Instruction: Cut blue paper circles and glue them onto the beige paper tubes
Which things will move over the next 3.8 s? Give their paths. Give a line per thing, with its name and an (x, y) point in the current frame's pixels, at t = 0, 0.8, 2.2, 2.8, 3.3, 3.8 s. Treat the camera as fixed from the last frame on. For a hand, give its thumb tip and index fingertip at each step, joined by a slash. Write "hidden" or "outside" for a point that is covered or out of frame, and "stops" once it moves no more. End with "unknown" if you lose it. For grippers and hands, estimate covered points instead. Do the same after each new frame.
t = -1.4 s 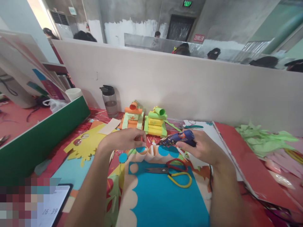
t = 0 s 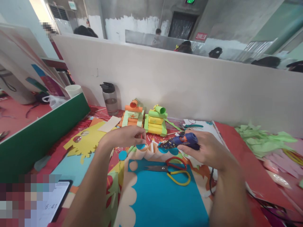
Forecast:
blue hot glue gun: (183, 141) (182, 143) (181, 143) (177, 143) (173, 143) (173, 139)
right hand: (177, 145)/(187, 147) (178, 148)/(183, 148) (176, 149)/(183, 149) (171, 148)/(179, 147) (169, 146)/(177, 146) (168, 144)/(178, 144)

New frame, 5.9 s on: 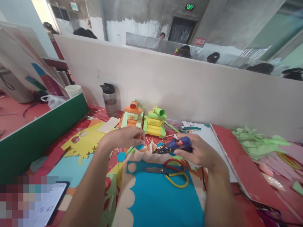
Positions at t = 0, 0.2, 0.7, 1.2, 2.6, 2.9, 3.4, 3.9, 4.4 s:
blue hot glue gun: (177, 145) (181, 145) (180, 141) (176, 143) (178, 142) (175, 140) (184, 144) (182, 145) (185, 137)
blue paper circle: (140, 147) (140, 147) (140, 147) (140, 147) (140, 147) (140, 147) (140, 147) (140, 143) (144, 136)
left hand: (144, 143)/(141, 144) (144, 142)/(141, 144) (145, 143)/(141, 144) (145, 142)/(141, 144) (145, 143)/(142, 144) (145, 142)/(142, 144) (144, 143)/(141, 144) (147, 138)/(141, 139) (145, 131)/(141, 135)
right hand: (173, 149)/(180, 149) (178, 150)/(185, 151) (177, 145)/(185, 147) (172, 147)/(182, 148) (174, 146)/(181, 146) (171, 144)/(181, 145) (181, 148)/(186, 149) (180, 148)/(184, 151) (184, 141)/(180, 141)

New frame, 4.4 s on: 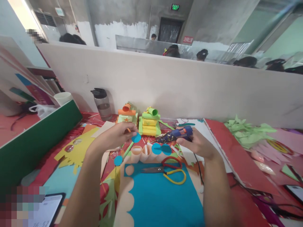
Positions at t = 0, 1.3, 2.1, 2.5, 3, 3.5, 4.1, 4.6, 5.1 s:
blue hot glue gun: (176, 134) (172, 135) (174, 136) (172, 140) (182, 139) (183, 132) (183, 132) (182, 134) (176, 143)
blue paper circle: (137, 137) (138, 149) (138, 148) (138, 146) (139, 144) (147, 150) stops
left hand: (138, 132)/(134, 137) (142, 144)/(138, 146) (142, 144)/(137, 147) (142, 141)/(136, 144) (144, 138)/(139, 141) (151, 145)/(145, 146) (149, 145)/(145, 146) (147, 143)/(144, 145) (148, 164)/(151, 143)
right hand: (175, 139)/(173, 139) (168, 138)/(176, 143) (170, 140)/(176, 144) (169, 142)/(174, 146) (183, 141)/(178, 138) (185, 133)/(178, 133) (186, 134)/(177, 130) (186, 136)/(177, 130) (184, 145)/(167, 141)

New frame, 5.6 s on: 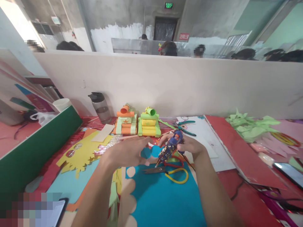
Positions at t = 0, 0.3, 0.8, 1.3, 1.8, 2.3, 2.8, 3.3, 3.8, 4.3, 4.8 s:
left hand: (149, 163)/(152, 147) (151, 161)/(152, 147) (143, 149)/(143, 143) (139, 152)/(135, 156) (120, 142)/(110, 151) (144, 151)/(151, 149) (141, 152)/(152, 143) (147, 155)/(151, 140) (152, 158)/(154, 144) (151, 146)/(152, 145) (145, 151)/(148, 145)

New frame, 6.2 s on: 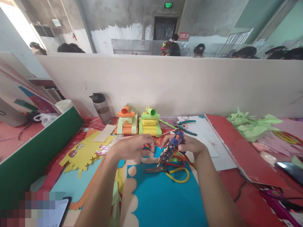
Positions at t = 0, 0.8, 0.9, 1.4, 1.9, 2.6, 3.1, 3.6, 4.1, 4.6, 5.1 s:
blue hot glue gun: (172, 145) (175, 141) (175, 134) (190, 149) (181, 122) (177, 145) (169, 159) (167, 148) (171, 144) (168, 138) (170, 129)
row of beige paper tubes: (151, 159) (151, 156) (150, 156) (150, 156) (150, 156) (150, 156) (150, 156) (151, 149) (154, 144) (152, 139) (148, 132)
blue paper circle: (146, 151) (146, 150) (146, 150) (146, 150) (146, 150) (144, 150) (145, 150) (146, 141) (151, 138) (149, 132) (145, 123)
left hand: (152, 154)/(153, 155) (143, 129)/(139, 127) (144, 132)/(141, 129) (136, 121)/(134, 120) (115, 127)/(117, 126) (128, 128)/(125, 126) (126, 128)/(128, 126) (126, 131)/(128, 130) (130, 129)/(127, 136) (128, 135)/(132, 134) (133, 137)/(133, 137)
right hand: (179, 149)/(162, 141) (181, 144)/(166, 140) (177, 135)/(169, 133) (200, 152)/(183, 151) (184, 123)/(177, 125) (184, 150)/(163, 142) (176, 165)/(157, 146) (169, 155)/(159, 140) (173, 149)/(163, 138) (168, 141)/(161, 132) (170, 131)/(164, 122)

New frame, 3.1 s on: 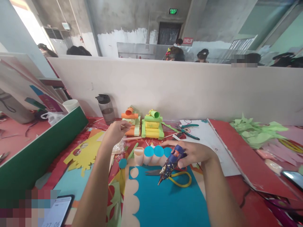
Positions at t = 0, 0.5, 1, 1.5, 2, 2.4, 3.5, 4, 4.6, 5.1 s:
blue hot glue gun: (172, 161) (170, 151) (175, 147) (172, 141) (174, 132) (184, 134) (190, 139) (193, 143) stops
row of beige paper tubes: (153, 158) (154, 151) (157, 146) (154, 141) (151, 134) stops
blue paper circle: (149, 151) (150, 143) (155, 140) (153, 134) (149, 125) hidden hidden hidden hidden hidden
blue paper circle: (123, 163) (123, 163) (123, 163) (123, 163) (123, 163) (123, 163) (123, 163) (123, 164) (128, 159) (133, 170)
left hand: (129, 129)/(131, 127) (130, 132)/(131, 131) (134, 131)/(131, 137) (131, 136)/(135, 135) (136, 138)/(136, 138) (135, 140)/(134, 139) (123, 157)/(125, 151) (124, 166)/(126, 158) (131, 161)/(128, 160) (135, 170)/(140, 163)
right hand: (179, 168)/(160, 148) (172, 157)/(162, 142) (177, 152)/(166, 140) (172, 144)/(164, 135) (174, 134)/(167, 125) (187, 135)/(185, 138) (196, 148)/(194, 134) (188, 146)/(182, 134) (156, 172)/(152, 161) (154, 179)/(149, 164)

